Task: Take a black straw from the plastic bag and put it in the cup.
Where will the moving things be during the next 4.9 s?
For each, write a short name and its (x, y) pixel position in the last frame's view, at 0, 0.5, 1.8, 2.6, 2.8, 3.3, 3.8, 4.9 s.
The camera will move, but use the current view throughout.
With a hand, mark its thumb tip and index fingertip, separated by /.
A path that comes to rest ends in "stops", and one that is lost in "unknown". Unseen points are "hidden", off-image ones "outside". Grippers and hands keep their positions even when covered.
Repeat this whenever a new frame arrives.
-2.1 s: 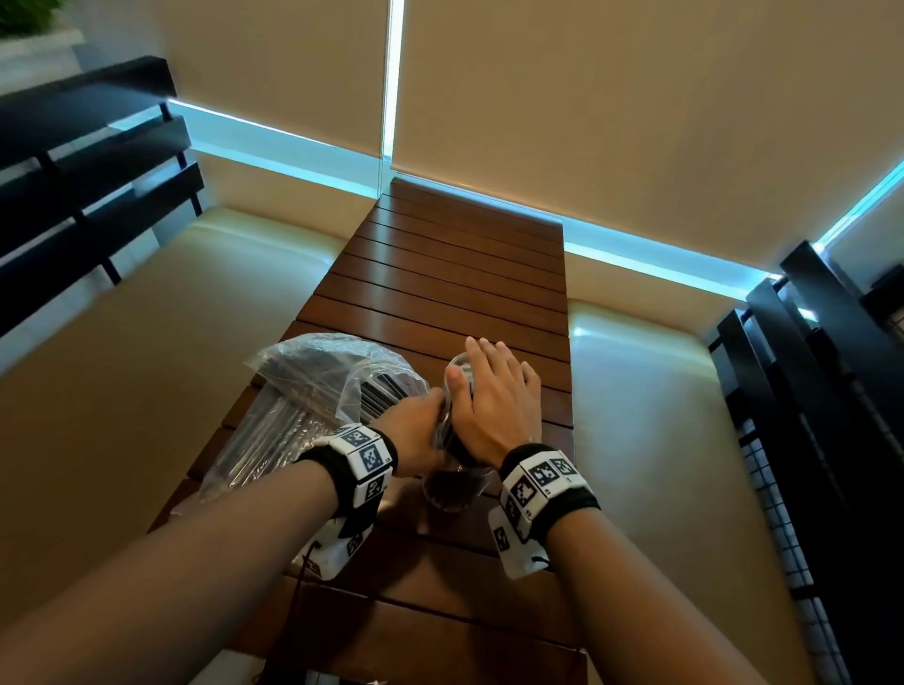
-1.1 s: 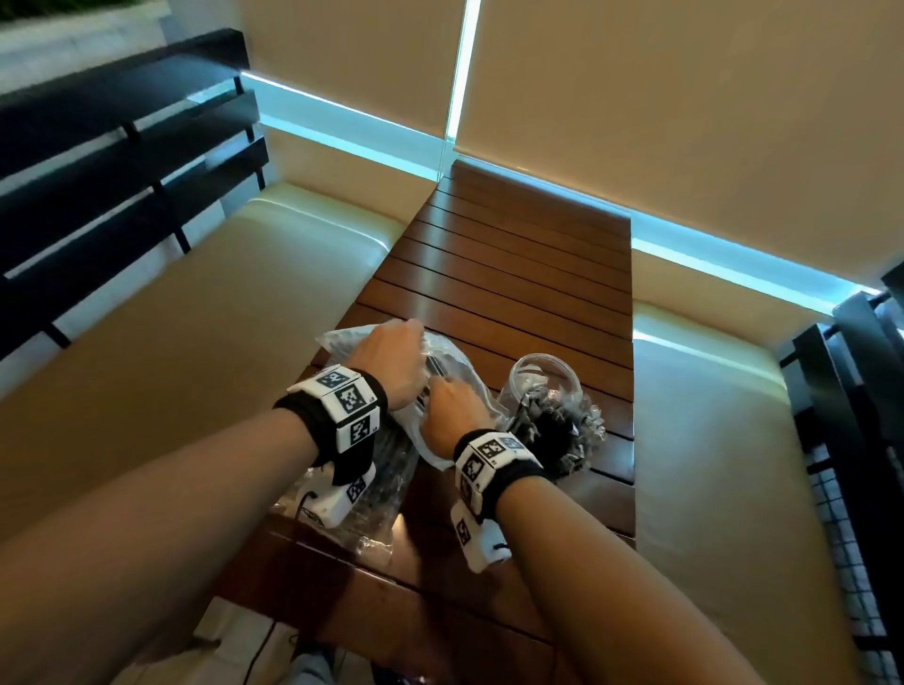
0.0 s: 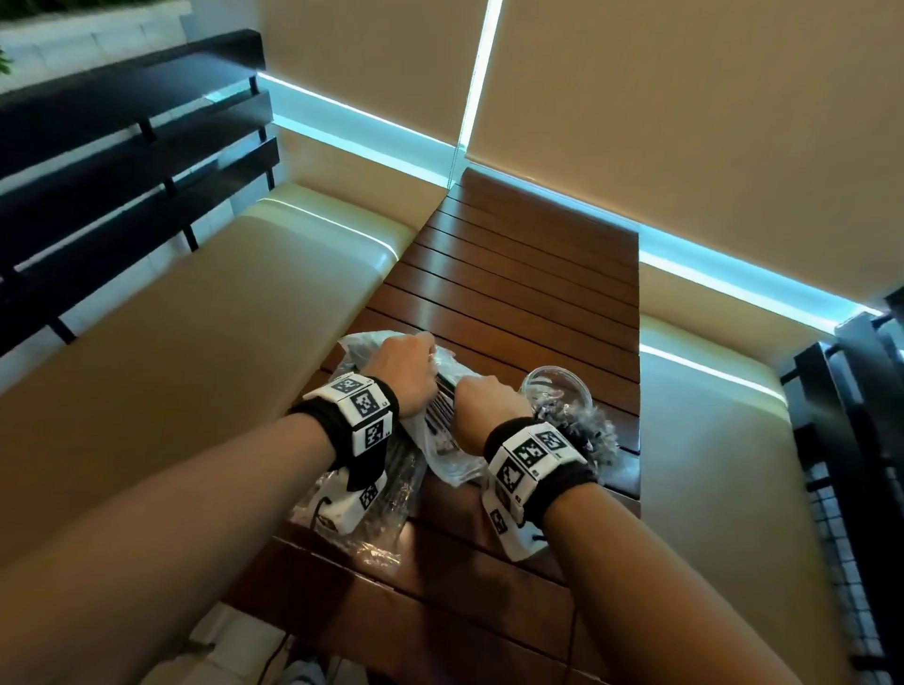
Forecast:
crumpled clear plastic bag: (431, 381) (475, 407) (457, 395) (457, 395) (457, 395) (457, 395) (457, 395) (476, 404)
bunch of wrapped black straws: (445, 393) (570, 374) (631, 333) (639, 411) (616, 417) hidden hidden hidden
left hand: (430, 358)/(430, 358) (439, 369)/(431, 352) (598, 357)/(598, 371) (545, 469)/(563, 398) (532, 455)/(560, 406) (523, 441)/(539, 419) (554, 438)/(546, 441) (461, 360)/(463, 368)
right hand: (462, 414)/(463, 407) (613, 421)/(620, 437) (625, 309)/(629, 317) (686, 348)/(689, 348) (643, 360)/(667, 347) (582, 404)/(626, 367) (581, 398)/(595, 365) (455, 419)/(450, 406)

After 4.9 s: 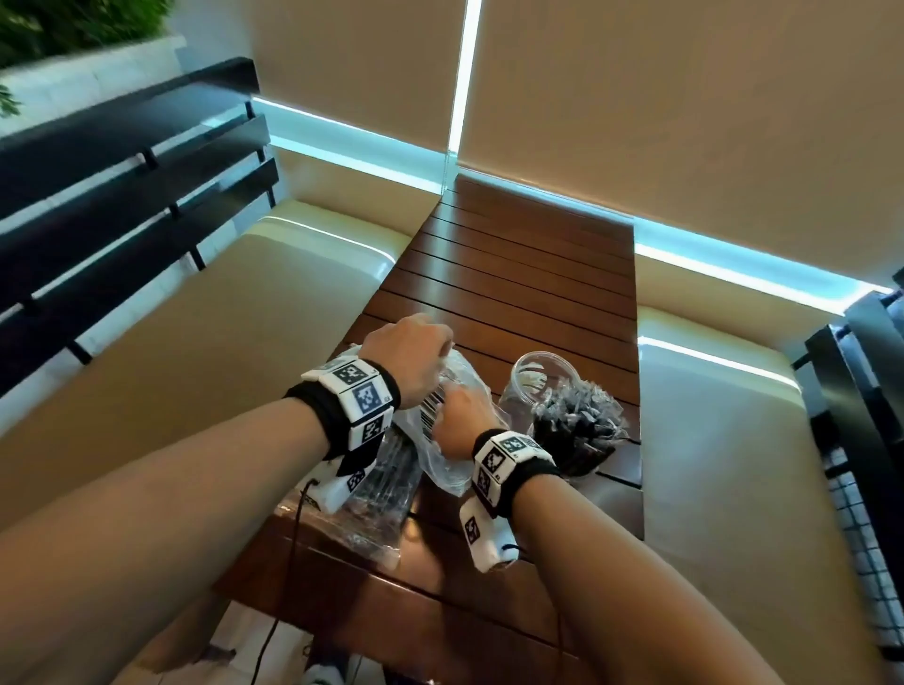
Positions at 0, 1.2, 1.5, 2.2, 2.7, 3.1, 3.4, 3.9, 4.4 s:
crumpled clear plastic bag: (441, 388) (442, 396) (457, 399) (412, 376) stops
bunch of wrapped black straws: (432, 407) (465, 376) (531, 368) (527, 285) (570, 332) (531, 326) (544, 330) (538, 390) (580, 348)
left hand: (442, 355)/(443, 362) (441, 343)/(444, 346) (441, 343)/(446, 350) (586, 266)/(559, 309) (580, 345)/(569, 357) (585, 331)/(546, 347) (599, 340)/(564, 358) (581, 398)/(549, 417) (616, 401)/(601, 281)
right hand: (443, 414)/(439, 402) (471, 390)/(492, 398) (561, 379)/(594, 406) (501, 395)/(521, 368) (611, 246)/(561, 273) (537, 448)/(597, 372) (523, 451)/(575, 397) (536, 444)/(570, 404) (542, 449)/(574, 399)

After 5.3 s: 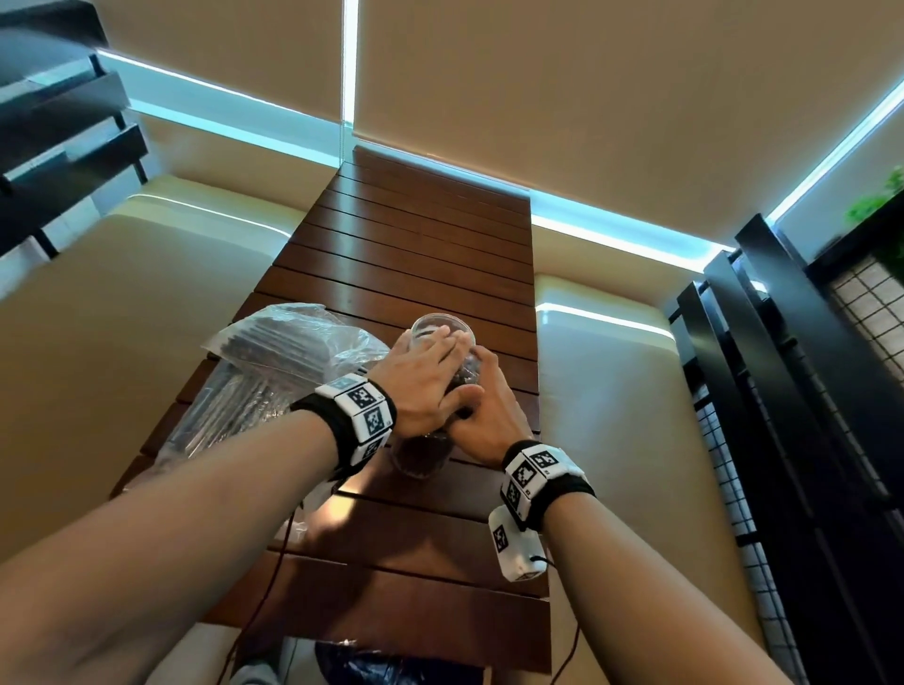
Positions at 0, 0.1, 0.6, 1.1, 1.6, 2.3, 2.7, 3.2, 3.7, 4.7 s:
crumpled clear plastic bag: (297, 343) (297, 343) (315, 360) (290, 351) (299, 347) (345, 374) (251, 356) stops
bunch of wrapped black straws: hidden hidden hidden hidden (317, 373) (431, 309) (381, 254) (442, 273) (396, 285) (430, 354)
left hand: (478, 387)/(467, 335) (471, 358)/(463, 319) (315, 343)/(323, 341) (283, 342)/(305, 335) (286, 335)/(301, 331) (326, 349)/(332, 338) (448, 256)/(434, 287) (463, 284)/(429, 312) (450, 263)/(420, 304) (465, 370)/(431, 321)
right hand: (437, 413)/(466, 346) (431, 396)/(467, 336) (362, 383)/(354, 389) (320, 393)/(330, 389) (336, 390)/(336, 392) (438, 367)/(474, 380) (399, 336)/(410, 345) (484, 156)/(453, 171) (426, 414)/(463, 330) (432, 410)/(464, 374)

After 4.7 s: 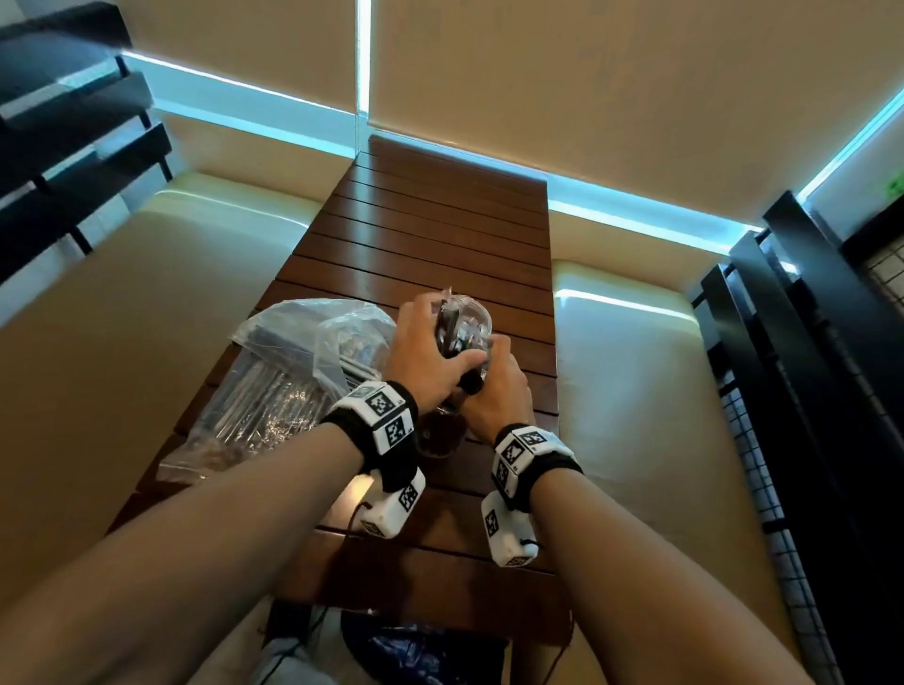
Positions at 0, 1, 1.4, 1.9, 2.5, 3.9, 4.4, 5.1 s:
crumpled clear plastic bag: (318, 336) (318, 336) (323, 322) (297, 318) (329, 273) (351, 271) stops
bunch of wrapped black straws: hidden hidden hidden (317, 378) (336, 310) (363, 191) (395, 261) (425, 319)
left hand: (482, 347)/(447, 299) (470, 314)/(461, 274) (318, 337)/(321, 319) (284, 319)/(301, 302) (297, 302)/(327, 269) (414, 143)/(388, 186) (433, 232)/(424, 267) (460, 307)/(442, 338)
right hand: (449, 388)/(481, 352) (460, 362)/(487, 293) (346, 372)/(342, 365) (299, 392)/(332, 355) (335, 327)/(341, 327) (386, 332)/(440, 285) (416, 378)/(483, 336) (438, 375)/(470, 343)

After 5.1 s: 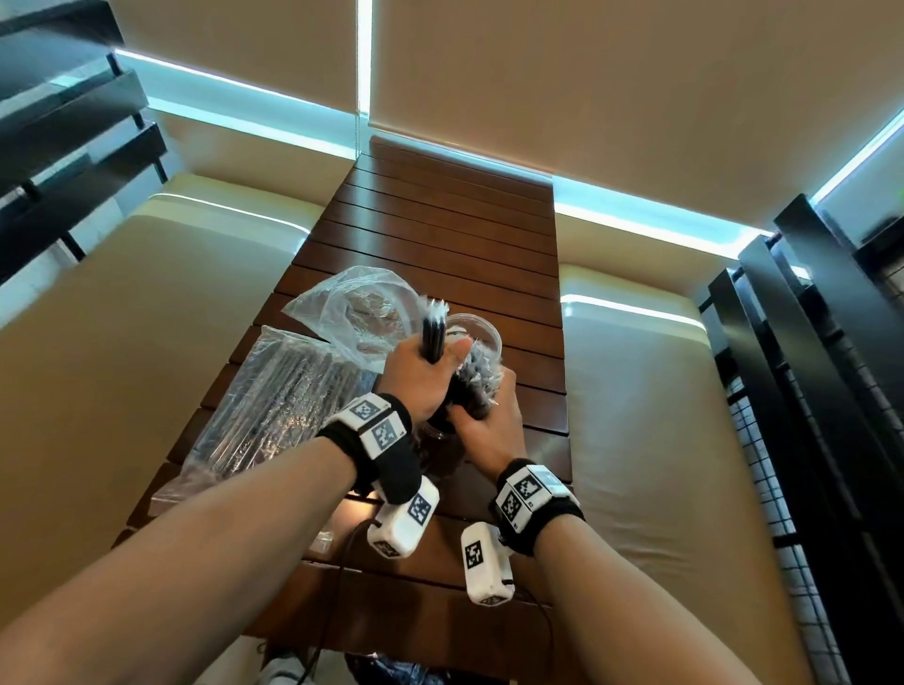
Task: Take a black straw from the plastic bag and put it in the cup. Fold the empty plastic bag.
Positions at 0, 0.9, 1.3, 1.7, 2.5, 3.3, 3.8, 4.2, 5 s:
crumpled clear plastic bag: (360, 314) (360, 314) (360, 314) (360, 314) (360, 314) (360, 314) (396, 338) (256, 290) (256, 290)
full plastic pack of black straws: (275, 410) (275, 410) (275, 410) (275, 410) (275, 410) (275, 410) (275, 410) (285, 430) (245, 374)
clear cup of black straws: (459, 407) (459, 407) (459, 407) (446, 436) (478, 448) (508, 425) (509, 410) stops
empty clear plastic cup: (475, 339) (475, 339) (475, 339) (475, 339) (464, 353) (448, 412) (440, 403) stops
left hand: (471, 335)/(451, 365) (469, 445)/(442, 360) (465, 454)/(433, 374) (470, 459)/(445, 391) (443, 408)/(454, 386) (417, 439)/(415, 431) (385, 424)/(377, 421) (268, 483)/(280, 420) (250, 451)/(248, 403)
right hand: (447, 405)/(481, 369) (416, 354)/(410, 340) (428, 355)/(441, 331) (454, 351)/(450, 361) (479, 387)/(489, 375) (512, 356)/(522, 356) (462, 352)/(472, 334) (349, 444)/(350, 438) (283, 392)/(288, 363)

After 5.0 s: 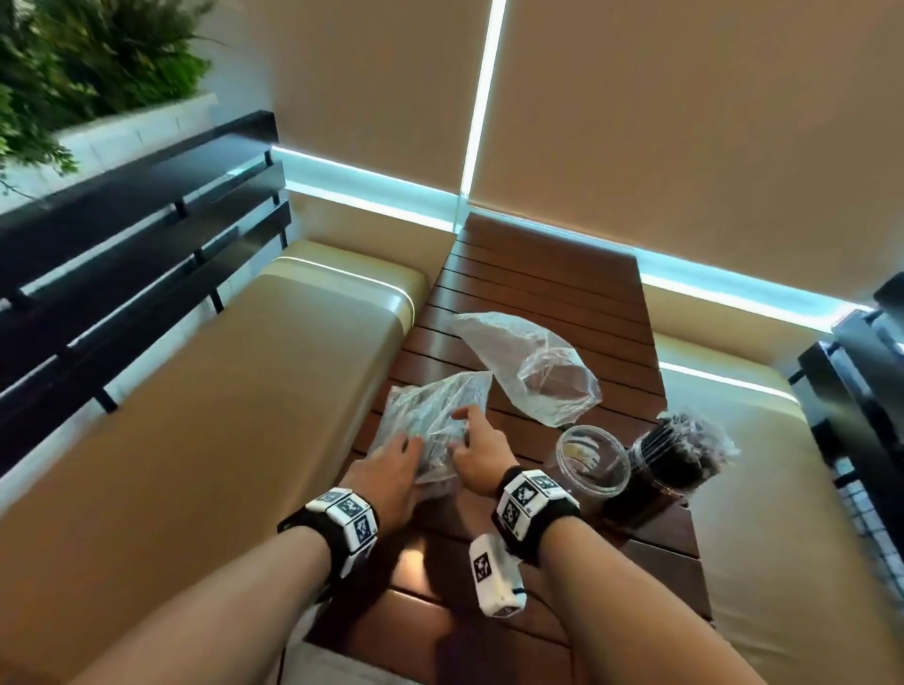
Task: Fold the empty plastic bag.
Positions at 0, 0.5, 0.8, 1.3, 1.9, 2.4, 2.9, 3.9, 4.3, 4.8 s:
full plastic pack of black straws: (431, 427) (468, 414) (472, 421) (454, 443) (449, 455) (456, 457) (452, 459) (457, 445) (450, 436) (460, 454)
left hand: (425, 496)/(421, 452) (469, 364)/(465, 372) (479, 351)/(476, 359) (459, 380)/(464, 382) (470, 381)/(453, 386) (463, 376)/(459, 384) (449, 393)/(455, 394) (406, 376)/(398, 409) (417, 370)/(406, 372) (446, 360)/(434, 373)
right hand: (452, 444)/(452, 418) (501, 338)/(515, 331) (488, 339)/(515, 346) (468, 392)/(459, 395) (458, 392)/(461, 381) (450, 399)/(483, 383) (456, 391)/(463, 395) (552, 384)/(548, 390) (522, 385)/(525, 391) (464, 383)/(449, 372)

